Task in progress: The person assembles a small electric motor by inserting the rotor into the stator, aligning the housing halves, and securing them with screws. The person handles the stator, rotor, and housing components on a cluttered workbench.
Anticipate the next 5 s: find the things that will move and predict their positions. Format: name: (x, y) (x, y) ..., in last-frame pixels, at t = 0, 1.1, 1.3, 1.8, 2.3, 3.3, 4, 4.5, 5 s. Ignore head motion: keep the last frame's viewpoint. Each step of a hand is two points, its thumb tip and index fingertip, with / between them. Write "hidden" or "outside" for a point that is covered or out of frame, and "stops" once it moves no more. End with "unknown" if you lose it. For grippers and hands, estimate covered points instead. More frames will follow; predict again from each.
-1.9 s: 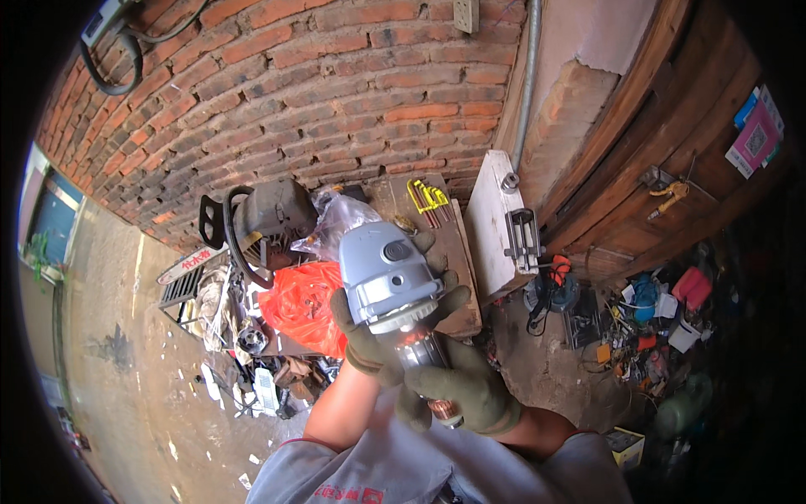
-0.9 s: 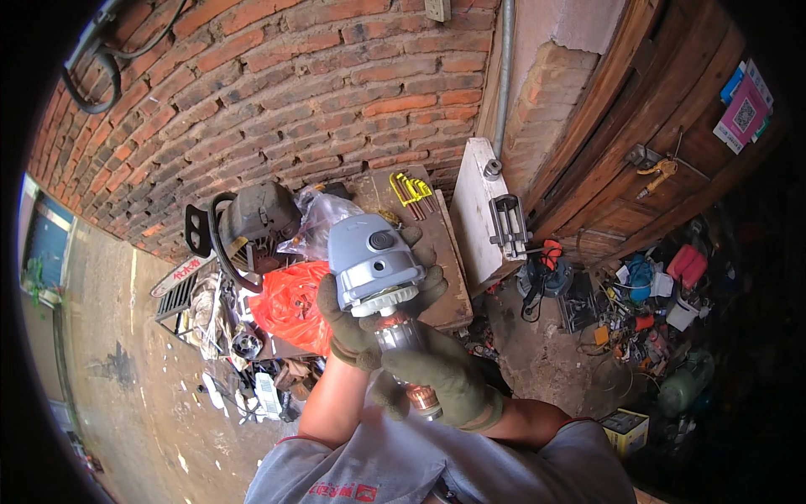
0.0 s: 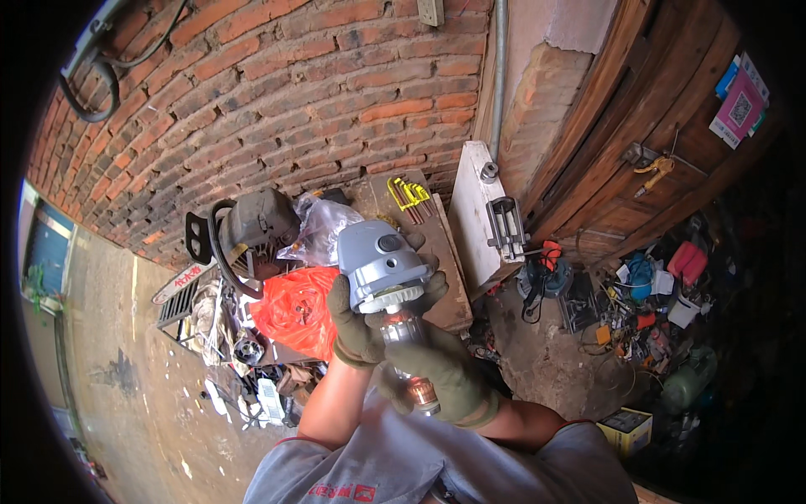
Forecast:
grey metal gear housing: (380, 262) (393, 262) (395, 262) (404, 259) (419, 263) (413, 257) (402, 254) (383, 255) (386, 256)
motor rotor with fan: (404, 338) (413, 350) (416, 349) (433, 344) (462, 339) (449, 334) (440, 334) (417, 339) (414, 341)
left hand: (328, 277)/(398, 233) (330, 268)/(416, 231) (338, 270)/(418, 224) (375, 265)/(424, 248) (410, 243)/(450, 258) (405, 245)/(433, 244) (357, 256)/(422, 232) (328, 258)/(419, 223) (331, 257)/(418, 225)
right hand: (399, 345)/(371, 342) (406, 361)/(381, 350) (411, 356)/(389, 348) (438, 344)/(398, 329) (475, 321)/(435, 339) (456, 349)/(431, 327) (450, 346)/(420, 325) (423, 355)/(399, 338) (416, 367)/(398, 343)

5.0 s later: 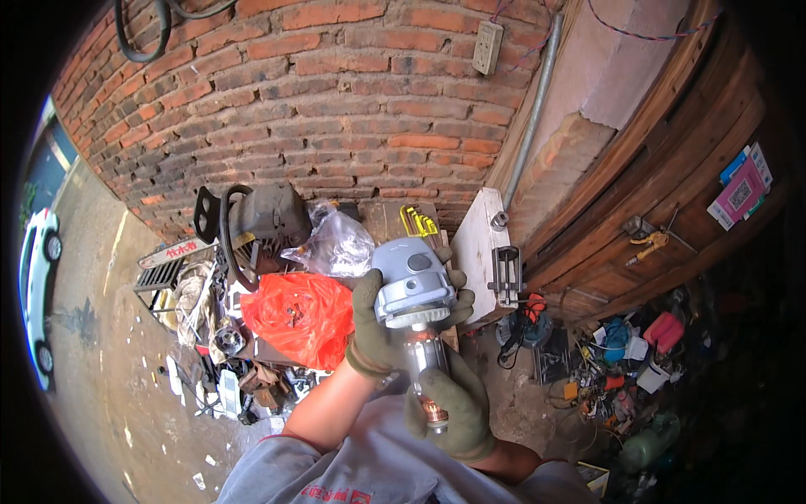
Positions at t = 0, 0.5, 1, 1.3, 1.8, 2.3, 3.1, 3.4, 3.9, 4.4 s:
motor rotor with fan: (426, 360) (425, 366) (427, 363) (434, 363) (440, 360) (443, 347) (447, 366) (446, 370) (446, 362) (442, 333)
left hand: (363, 269)/(443, 256) (366, 278)/(442, 259) (370, 275)/(446, 260) (376, 275)/(451, 265) (391, 279)/(446, 269) (363, 274)/(435, 268) (371, 279)/(427, 264) (370, 275)/(435, 263) (383, 277)/(436, 266) (387, 261)/(422, 262)
right hand: (424, 384)/(409, 360) (421, 384)/(408, 347) (415, 404)/(422, 381) (425, 403)/(424, 372) (454, 363)/(421, 354) (479, 347)/(437, 333) (440, 397)/(471, 334) (434, 402)/(469, 339) (437, 385)/(469, 334) (437, 356)/(457, 312)

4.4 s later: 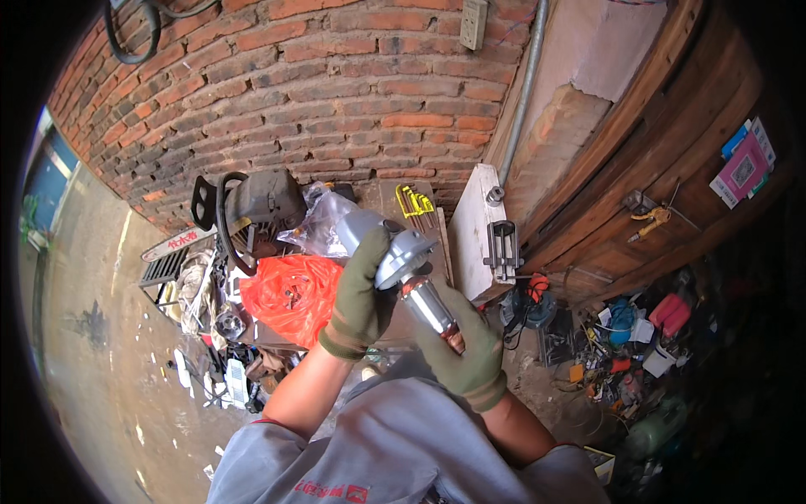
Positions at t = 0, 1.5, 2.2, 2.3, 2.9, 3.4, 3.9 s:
grey metal gear housing: (390, 248) (385, 319) (362, 252) (361, 254) (364, 258) (362, 246) (381, 238)
motor rotor with fan: (429, 306) (453, 371) (407, 321) (407, 327) (411, 331) (407, 323) (410, 339)
left hand: (372, 234)/(409, 235) (387, 385)/(393, 230) (342, 239)/(353, 192) (336, 244)/(351, 196) (350, 264)/(353, 201) (344, 249)/(358, 191) (318, 244)/(408, 191)
right hand: (425, 331)/(445, 284) (459, 363)/(424, 340) (404, 351)/(420, 289) (399, 356)/(422, 295) (405, 357)/(426, 299) (397, 356)/(425, 296) (393, 373)/(412, 327)

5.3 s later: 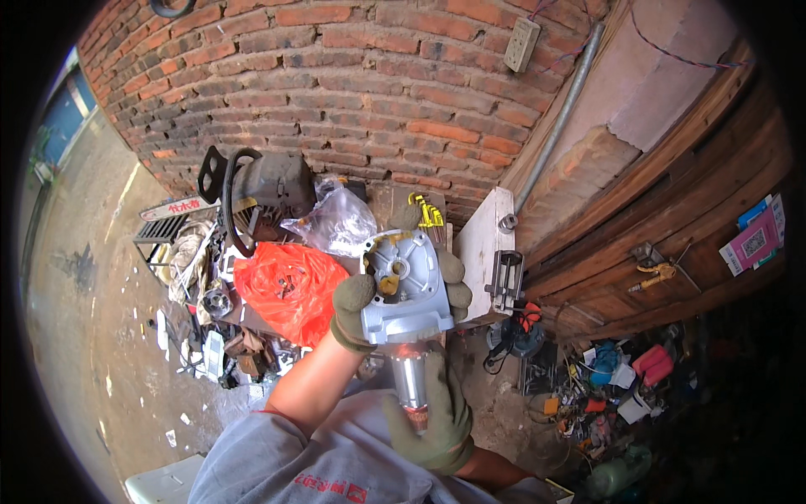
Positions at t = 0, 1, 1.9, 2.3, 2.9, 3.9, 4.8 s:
grey metal gear housing: (405, 285) (406, 287) (376, 289) (375, 281) (381, 265) (371, 267) (370, 268)
motor rotor with fan: (412, 375) (431, 347) (401, 344) (387, 341) (412, 294) (393, 299) (398, 302)
left hand: (342, 285)/(437, 236) (393, 276)/(393, 256) (337, 251)/(393, 258) (334, 249)/(401, 255) (349, 225)/(403, 235) (364, 253)/(381, 246) (341, 235)/(363, 234)
right hand: (386, 400)/(431, 354) (450, 353)/(430, 332) (394, 376)/(411, 327) (384, 371)/(404, 320) (424, 311)/(434, 268) (372, 291)/(370, 264) (363, 318)/(422, 262)

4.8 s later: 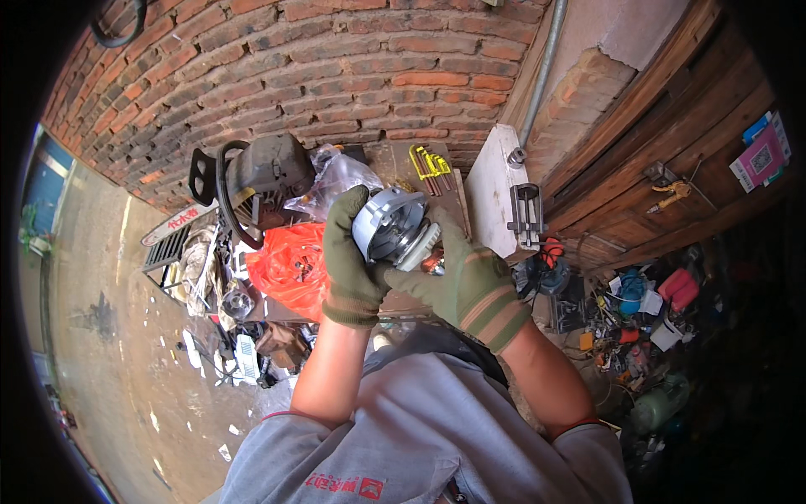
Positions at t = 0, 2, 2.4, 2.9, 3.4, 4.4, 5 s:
grey metal gear housing: (389, 224) (438, 249) (441, 252) (441, 254) (445, 265) (437, 271) (410, 272)
motor rotor with fan: (426, 255) (469, 270) (470, 272) (461, 274) (472, 284) (469, 292) (465, 289)
left hand: (352, 196)/(375, 190) (398, 208)/(442, 212) (407, 212)/(441, 214) (410, 217)/(440, 211) (410, 227)/(458, 234) (404, 237)/(452, 244) (375, 245)/(418, 244)
right hand: (393, 280)/(442, 209) (454, 288)/(478, 204) (455, 290)/(485, 208) (453, 293)/(487, 218) (463, 301)/(492, 231) (460, 314)/(490, 245) (450, 316)/(470, 253)

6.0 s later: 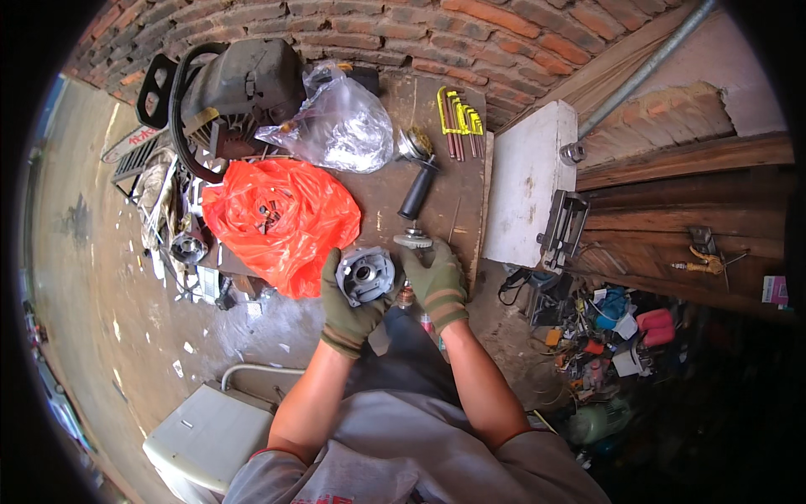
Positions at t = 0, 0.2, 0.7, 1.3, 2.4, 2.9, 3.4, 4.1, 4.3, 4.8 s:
thin metal pin tool: (455, 220) (455, 220) (455, 220) (454, 203) (432, 223) (430, 225) (428, 225) (427, 230) stops
right hand: (407, 251)/(423, 244) (412, 265)/(426, 251) (445, 218)/(464, 199) (451, 232)/(469, 206) (438, 249)/(439, 245) (434, 248)/(434, 243) (433, 250)/(431, 241) (428, 241)/(429, 229) stops

